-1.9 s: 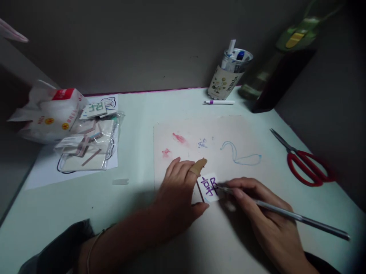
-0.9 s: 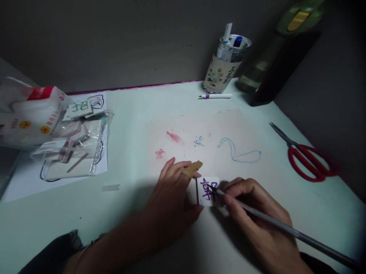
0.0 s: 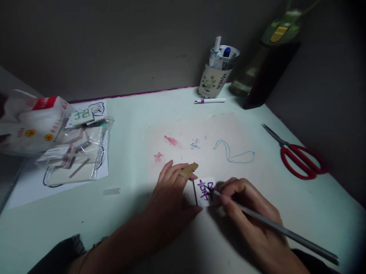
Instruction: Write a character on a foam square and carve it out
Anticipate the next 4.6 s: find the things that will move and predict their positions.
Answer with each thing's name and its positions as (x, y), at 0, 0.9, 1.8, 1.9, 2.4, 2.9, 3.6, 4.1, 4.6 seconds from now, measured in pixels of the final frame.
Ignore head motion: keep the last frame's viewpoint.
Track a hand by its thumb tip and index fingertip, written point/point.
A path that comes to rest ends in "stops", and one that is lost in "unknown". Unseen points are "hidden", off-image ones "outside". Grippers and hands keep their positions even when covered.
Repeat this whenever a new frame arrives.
long silver craft knife: (273, 225) (272, 212) (268, 221) (265, 219) (263, 218) (260, 220) (258, 221) (258, 220) (260, 216)
left hand: (200, 207)/(199, 168) (198, 201)/(207, 160) (194, 197)/(201, 163) (194, 197)/(201, 164) (195, 197)/(202, 164) (197, 199)/(200, 165) (197, 199)/(199, 164) (198, 198)/(200, 165) (208, 207)/(198, 166)
right hand: (222, 194)/(225, 201) (219, 190)/(223, 198) (214, 196)/(218, 203) (213, 195)/(216, 202) (212, 193)/(215, 202) (211, 194)/(213, 201) (211, 195)/(215, 204) (211, 196)/(216, 206) (210, 195)/(217, 207)

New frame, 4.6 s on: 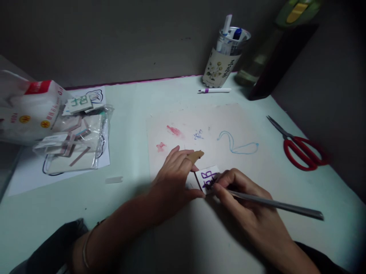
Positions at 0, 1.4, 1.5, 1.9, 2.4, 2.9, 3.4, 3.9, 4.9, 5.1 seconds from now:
long silver craft knife: (265, 202) (268, 216) (268, 217) (268, 217) (269, 218) (269, 220) (272, 223) (285, 213) (280, 201) (282, 203)
left hand: (211, 194)/(202, 156) (200, 186)/(213, 150) (200, 186)/(212, 149) (200, 186)/(213, 151) (201, 186)/(212, 149) (201, 186)/(211, 148) (202, 186)/(211, 148) (201, 184)/(212, 149) (197, 185)/(206, 153) (197, 184)/(205, 153)
right hand: (215, 183)/(221, 195) (219, 190)/(223, 199) (220, 190)/(223, 199) (220, 191)/(223, 200) (220, 192)/(224, 202) (220, 193)/(225, 205) (224, 195)/(229, 208) (232, 190)/(236, 203) (232, 182)/(235, 191) (232, 184)/(235, 193)

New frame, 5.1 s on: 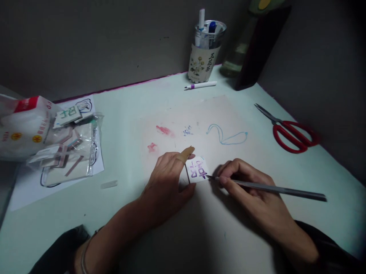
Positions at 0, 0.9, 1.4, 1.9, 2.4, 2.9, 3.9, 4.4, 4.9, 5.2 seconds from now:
long silver craft knife: (265, 187) (263, 191) (263, 193) (265, 196) (264, 210) (265, 209) (263, 205) (263, 201) (263, 201) (260, 200)
left hand: (189, 180)/(193, 149) (193, 179)/(193, 150) (194, 179)/(193, 150) (194, 179)/(192, 150) (193, 180)/(192, 152) (201, 181)/(192, 154) (200, 181)/(191, 153) (198, 182)/(191, 154) stops
right hand: (219, 175)/(224, 183) (219, 176)/(223, 185) (220, 177)/(224, 189) (220, 179)/(225, 190) (218, 183)/(224, 196) (219, 180)/(224, 191) (220, 182)/(224, 191) (218, 179)/(223, 187) (219, 182)/(223, 189) (217, 180)/(220, 187)

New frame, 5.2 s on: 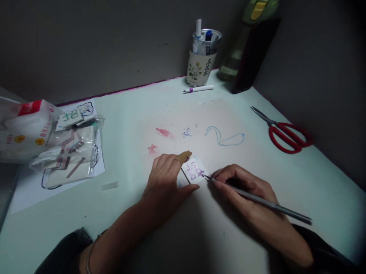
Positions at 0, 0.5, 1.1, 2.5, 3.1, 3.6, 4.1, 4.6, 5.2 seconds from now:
white foam square with purple character: (193, 170) (194, 171) (194, 170) (198, 174) (198, 175) (198, 175) (198, 175) (200, 179) (199, 179)
long silver craft knife: (257, 198) (257, 197) (260, 199) (266, 197) (265, 197) (264, 198) (263, 198) (266, 195) (263, 198)
left hand: (196, 182)/(190, 155) (197, 183)/(190, 156) (195, 183)/(189, 156) (199, 183)/(199, 151) (203, 183)/(197, 152) (202, 181)/(198, 152) (204, 183)/(198, 152) (205, 190)/(201, 163) (200, 189)/(200, 166)
right hand: (215, 180)/(218, 186) (216, 181)/(219, 188) (217, 181)/(221, 188) (221, 175)/(225, 183) stops

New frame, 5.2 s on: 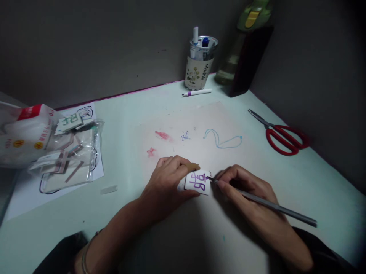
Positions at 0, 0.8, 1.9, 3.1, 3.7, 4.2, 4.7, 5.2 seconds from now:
white foam square with purple character: (198, 182) (198, 182) (198, 182) (199, 182) (209, 184) (210, 184) (211, 181) (211, 181)
long silver craft knife: (261, 201) (262, 195) (262, 200) (258, 195) (269, 195) (279, 219) (270, 227) (269, 228)
left hand: (199, 192)/(198, 169) (197, 193)/(199, 170) (199, 193)/(198, 170) (205, 205)/(196, 158) (198, 189)/(201, 153) (195, 189)/(213, 155) (199, 189)/(208, 155) (195, 187)/(208, 157)
right hand: (218, 180)/(223, 189) (220, 177)/(223, 186) (219, 179)/(222, 188) (216, 176)/(219, 183) (224, 172)/(226, 179) (223, 187)/(228, 198) (219, 194)/(223, 202) (216, 192)/(221, 202)

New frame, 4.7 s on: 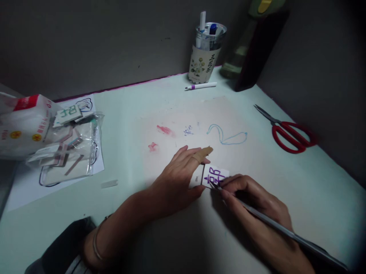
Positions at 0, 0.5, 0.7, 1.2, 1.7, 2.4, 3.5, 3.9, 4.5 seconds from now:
white foam square with purple character: (215, 177) (215, 177) (215, 177) (215, 178) (214, 176) (208, 174) (203, 175) stops
long silver craft knife: (277, 225) (276, 227) (277, 227) (277, 230) (274, 230) (270, 229) (264, 242) (243, 243) (240, 241)
left hand: (202, 185)/(212, 151) (198, 183)/(212, 153) (201, 183)/(211, 154) (203, 184)/(211, 160) (206, 185)/(209, 153) (200, 177)/(221, 149) (203, 183)/(201, 149) stops
right hand: (223, 190)/(227, 199) (220, 189)/(225, 199) (221, 190)/(225, 201) (221, 191)/(225, 202) (221, 193)/(225, 203) (221, 193)/(225, 205) (222, 197)/(223, 205) (218, 206)/(214, 212) (228, 210)/(211, 208)

